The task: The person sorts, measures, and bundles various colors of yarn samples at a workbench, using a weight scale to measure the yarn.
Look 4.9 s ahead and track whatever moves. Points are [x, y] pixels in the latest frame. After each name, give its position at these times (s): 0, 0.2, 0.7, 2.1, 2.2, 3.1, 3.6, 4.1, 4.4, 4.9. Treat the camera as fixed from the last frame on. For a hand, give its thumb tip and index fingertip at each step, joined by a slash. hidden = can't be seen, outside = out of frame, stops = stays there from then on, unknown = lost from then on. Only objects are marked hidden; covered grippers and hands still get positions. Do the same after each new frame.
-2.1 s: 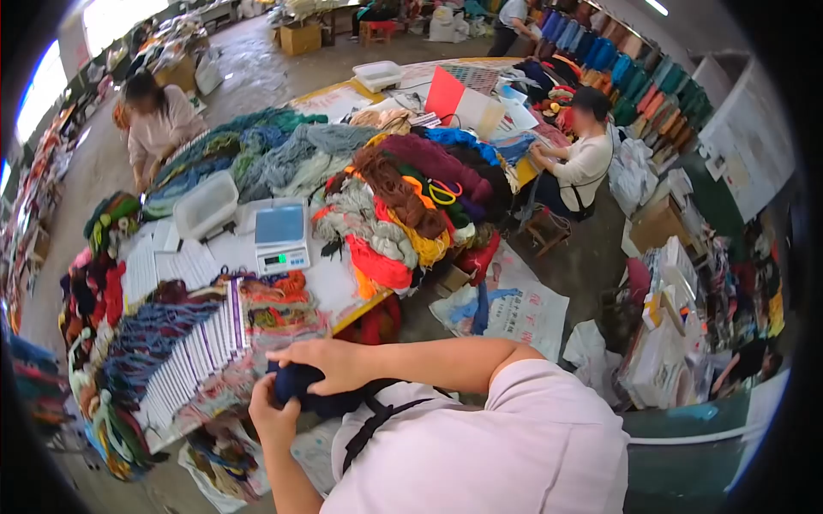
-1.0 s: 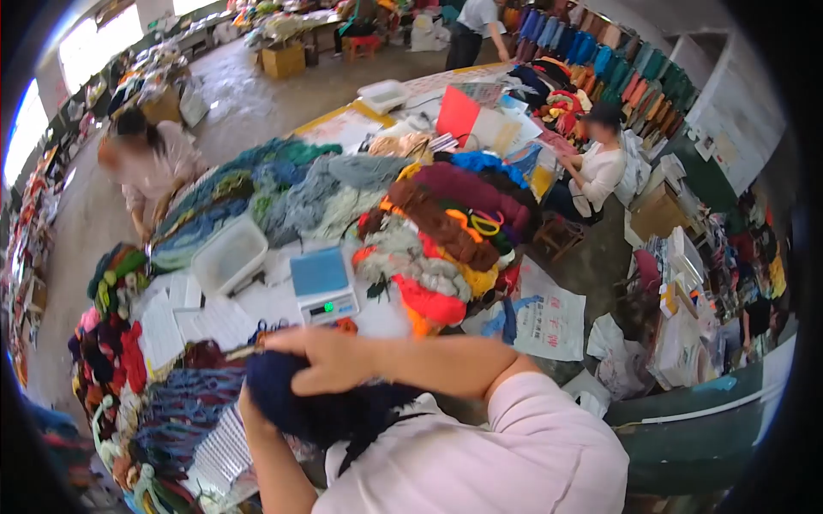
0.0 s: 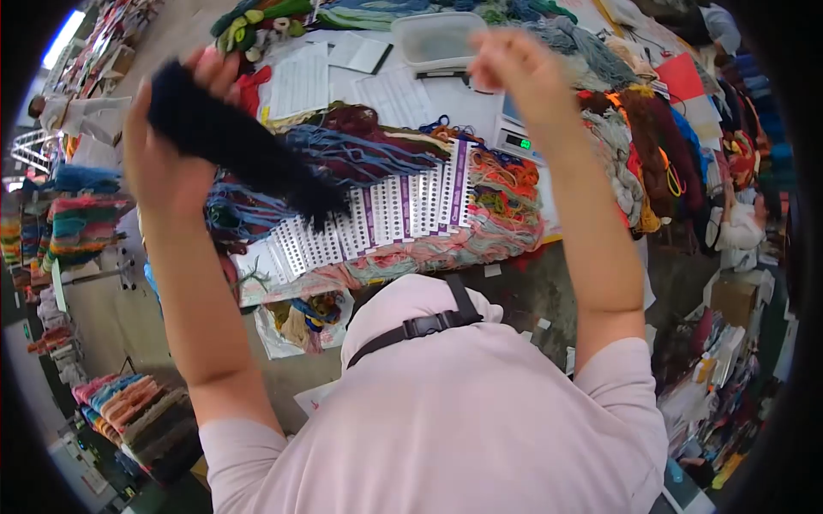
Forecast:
large navy yarn hank: [225, 135] [251, 178] [359, 189] [350, 177] [346, 176] [262, 208] [214, 256] [221, 252] [257, 251] [228, 236]
thin bunch of navy yarn strands: hidden hidden hidden hidden hidden hidden hidden [262, 238] [290, 226] [543, 198]
left hand: [144, 77]/[203, 45] [168, 139]/[209, 93] [369, 194]/[383, 171] [303, 208]/[304, 207] [298, 205]/[300, 204] [275, 221]/[281, 165] [229, 281]/[221, 201] [244, 286]/[245, 201] [262, 289]/[278, 257] [134, 229]/[138, 233]
right hand: [490, 49]/[471, 49] [447, 151]/[436, 152] [380, 205]/[367, 200] [367, 132]/[366, 123] [361, 142]/[359, 134] [313, 232]/[311, 220] [256, 276]/[257, 271] [275, 241]/[271, 247] [317, 224]/[308, 225] [708, 188]/[702, 178]

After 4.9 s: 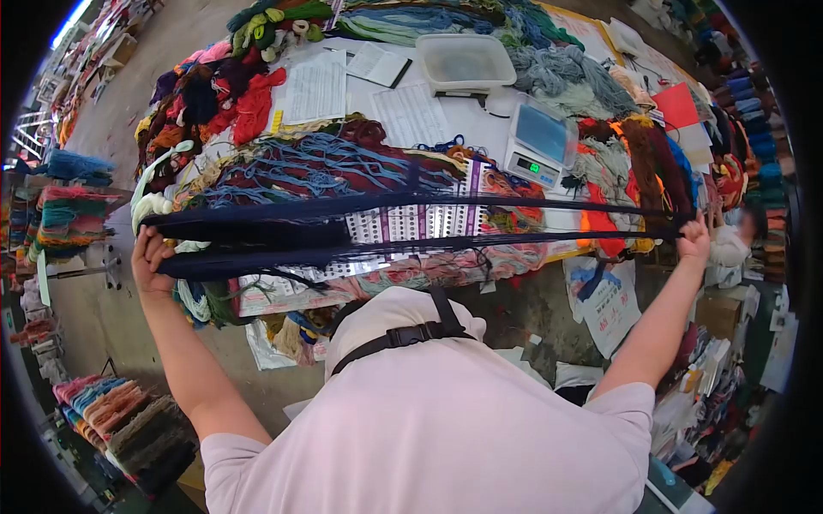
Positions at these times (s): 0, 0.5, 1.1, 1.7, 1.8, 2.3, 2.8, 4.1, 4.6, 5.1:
large navy yarn hank: [251, 244] [223, 224] [307, 212] [320, 216] [326, 199] [306, 213] [277, 212] [325, 240] [391, 205] [336, 221]
thin bunch of navy yarn strands: [553, 221] [654, 239] [692, 163] [698, 57] [697, 38] [583, 18] [691, 61] [716, 186] [718, 231] [682, 247]
left hand: [144, 227]/[149, 233] [128, 236]/[132, 231] [249, 201]/[261, 184] [306, 237]/[316, 189] [342, 184]/[344, 126] [390, 186]/[385, 201] [264, 166]/[272, 124] [301, 191]/[311, 165] [506, 209]/[506, 153] [296, 180]/[296, 187]
right hand: [702, 214]/[698, 206] [735, 252]/[733, 245] [759, 129]/[751, 121] unknown

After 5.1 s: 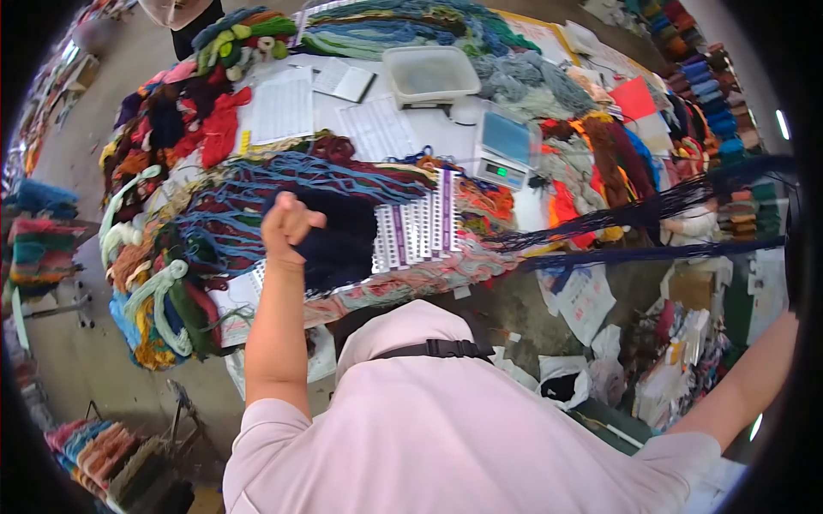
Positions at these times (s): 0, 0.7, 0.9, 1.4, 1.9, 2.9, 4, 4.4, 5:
large navy yarn hank: [329, 238] [225, 221] [267, 209] [276, 227] [315, 205] [319, 219] [331, 219] [336, 211] [254, 240]
thin bunch of navy yarn strands: [656, 229] [476, 176] [397, 163] [416, 133] [541, 76] [542, 90] [504, 142] [512, 133] [302, 227]
left hand: [285, 199]/[287, 206] [264, 214]/[273, 222] [304, 201]/[313, 210] [248, 172]/[263, 176] [311, 158]/[318, 153] [248, 234]/[255, 238] [264, 229]/[269, 230] [275, 224]/[280, 218] [247, 231]/[261, 197]

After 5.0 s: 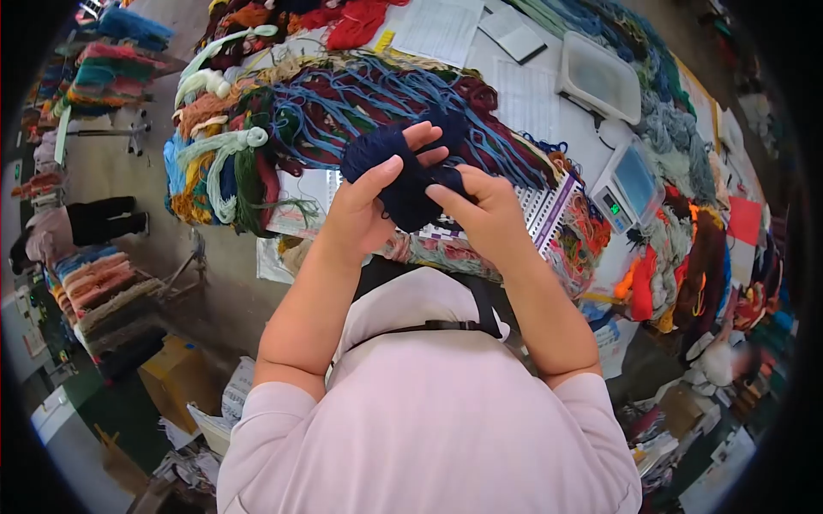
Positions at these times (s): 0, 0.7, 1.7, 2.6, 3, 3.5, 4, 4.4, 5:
large navy yarn hank: [392, 170] [231, 184] [244, 198] [342, 191] [358, 177] [373, 179] [380, 182] [417, 174] [424, 176]
thin bunch of navy yarn strands: [450, 180] [351, 172] [374, 183] [683, 207] [782, 247] [720, 197] [631, 181] stops
left hand: [392, 157]/[421, 122] [232, 195]/[278, 134] [255, 210]/[283, 123] [262, 154]/[265, 161] [296, 149]/[295, 157] [299, 163]/[300, 179] [297, 170]/[296, 186] [348, 139]/[347, 154] [358, 148]/[360, 161]
right hand: [433, 198]/[436, 196] [284, 210]/[287, 193] [312, 226]/[319, 214] unknown

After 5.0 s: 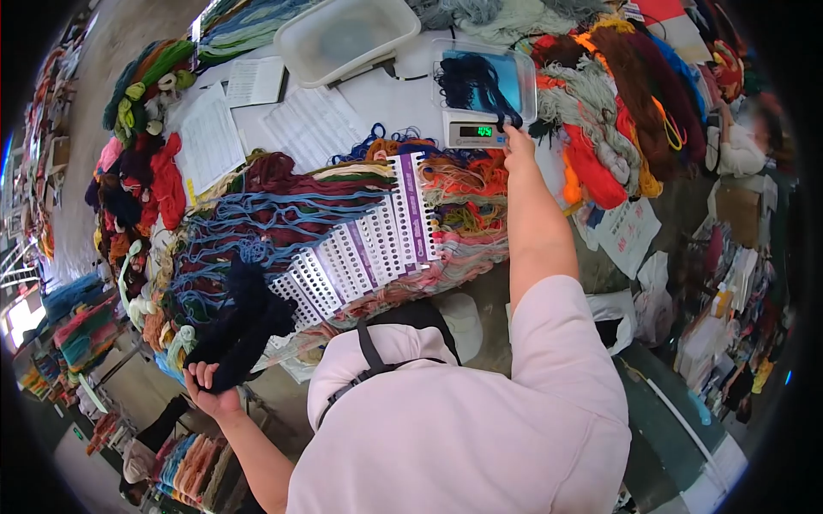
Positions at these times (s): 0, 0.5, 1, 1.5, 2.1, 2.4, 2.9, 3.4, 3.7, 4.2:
large navy yarn hank: [242, 332] [225, 374] [232, 427] [226, 429] [231, 411] [246, 410] [226, 362] [172, 396] [218, 344] [250, 313]
thin bunch of navy yarn strands: [476, 86] [335, 248] [297, 330] [267, 406] [282, 406] [294, 394] [526, 227] [642, 185] [639, 122] [478, 60]
left hand: [186, 370]/[193, 376] [229, 384]/[238, 340] [243, 438]/[248, 383] [254, 443]/[229, 398] [271, 433]/[239, 371] [262, 441]/[284, 419] [138, 397]/[142, 404] [126, 418]/[126, 413] [174, 349]/[185, 363] [238, 324]/[246, 336]
right hand: [503, 124]/[510, 123] [271, 309]/[273, 292] [281, 422]/[271, 409] [275, 423]/[272, 420] [282, 424]/[285, 416] [305, 386]/[298, 401] [692, 178]/[686, 170] [743, 143]/[731, 125] unknown

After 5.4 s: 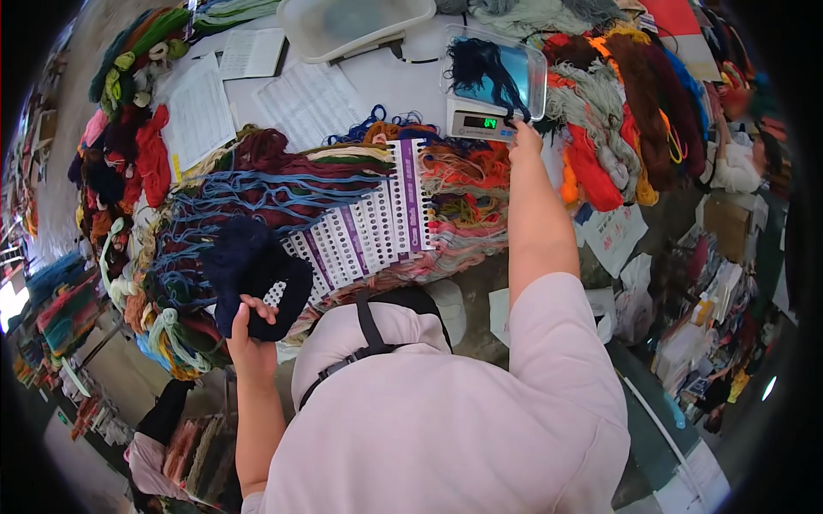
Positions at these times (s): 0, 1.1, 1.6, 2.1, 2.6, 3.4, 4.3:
large navy yarn hank: [255, 276] [201, 408] [205, 421] [203, 423] [203, 418] [198, 417] [195, 379]
thin bunch of navy yarn strands: [485, 75] [247, 389] [246, 415] [241, 418] [238, 419] [236, 413] [620, 199]
left hand: [243, 306]/[250, 304] [218, 414]/[210, 378] [224, 434]/[205, 390] [221, 436]/[206, 395] [219, 429]/[203, 387] [222, 428]/[200, 388] [167, 367]/[161, 360]
right hand: [513, 118]/[519, 120] [250, 401]/[262, 401] [250, 426]/[251, 421] [247, 429]/[246, 424] [238, 429]/[239, 420] [240, 423]/[240, 419] [658, 158]/[618, 133]

